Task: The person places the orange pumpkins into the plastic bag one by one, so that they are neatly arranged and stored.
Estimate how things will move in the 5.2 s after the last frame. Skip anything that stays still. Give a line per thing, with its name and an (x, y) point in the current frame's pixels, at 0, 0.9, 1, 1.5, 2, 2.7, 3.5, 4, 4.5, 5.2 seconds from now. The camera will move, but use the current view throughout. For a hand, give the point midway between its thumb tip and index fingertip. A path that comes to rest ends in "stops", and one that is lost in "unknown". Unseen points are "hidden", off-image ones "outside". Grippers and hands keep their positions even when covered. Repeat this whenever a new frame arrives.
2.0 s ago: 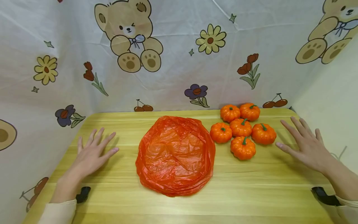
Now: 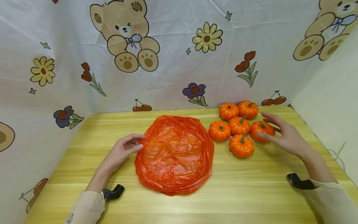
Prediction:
small orange pumpkin: (262, 131) (263, 130) (264, 129) (266, 122) (256, 117) (224, 112) (187, 115) (167, 120) (163, 129) (163, 134)
right hand: (264, 124) (264, 129) (266, 127) (268, 120) (256, 115) (224, 112) (187, 114) (166, 119) (163, 128) (162, 132)

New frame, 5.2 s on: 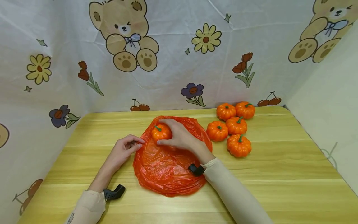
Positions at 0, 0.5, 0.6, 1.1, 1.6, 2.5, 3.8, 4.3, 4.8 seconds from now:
right hand: (160, 132) (162, 126) (163, 126) (179, 121) (197, 123) (240, 128) (246, 146) (238, 152) (236, 152)

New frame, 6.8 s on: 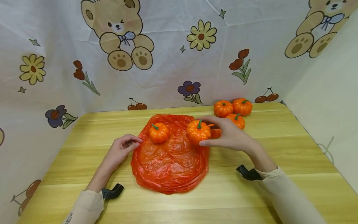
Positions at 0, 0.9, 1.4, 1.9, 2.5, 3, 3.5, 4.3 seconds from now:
small orange pumpkin: (199, 133) (158, 138) (149, 147) (149, 153) stops
right hand: (201, 132) (160, 138) (149, 147) (149, 152) (151, 153) (151, 149) (158, 139) (198, 118)

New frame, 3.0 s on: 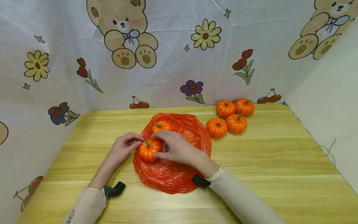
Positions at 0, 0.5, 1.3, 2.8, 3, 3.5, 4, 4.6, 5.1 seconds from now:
small orange pumpkin: (237, 123) (237, 123) (237, 123) (237, 123) (237, 123) (237, 123) (238, 122) (241, 115) (238, 115)
right hand: (154, 148) (160, 138) (200, 117) (246, 120) (243, 121) (241, 124) (241, 123) (246, 116) (241, 116)

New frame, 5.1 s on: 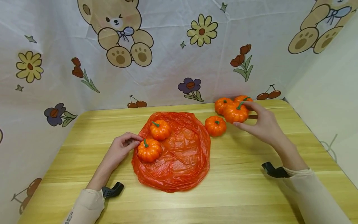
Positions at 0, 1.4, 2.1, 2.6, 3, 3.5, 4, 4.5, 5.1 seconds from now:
small orange pumpkin: (235, 113) (207, 129) (183, 149) (170, 161) (167, 165) (164, 166) stops
right hand: (240, 114) (212, 129) (186, 149) (172, 161) (169, 166) (166, 166) (169, 158) (181, 138) (209, 118)

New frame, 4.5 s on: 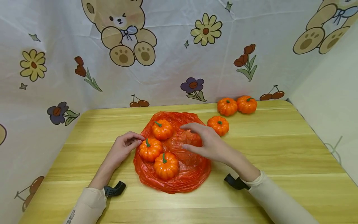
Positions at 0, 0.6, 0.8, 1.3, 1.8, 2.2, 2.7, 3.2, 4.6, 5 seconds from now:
small orange pumpkin: (219, 125) (219, 125) (219, 125) (219, 125) (218, 125) (218, 124) (220, 119) (211, 123) (177, 138) (176, 142)
right hand: (184, 138) (212, 118) (222, 115) (222, 120) (221, 125) (221, 125) (222, 120) (212, 123) (177, 138) (176, 142)

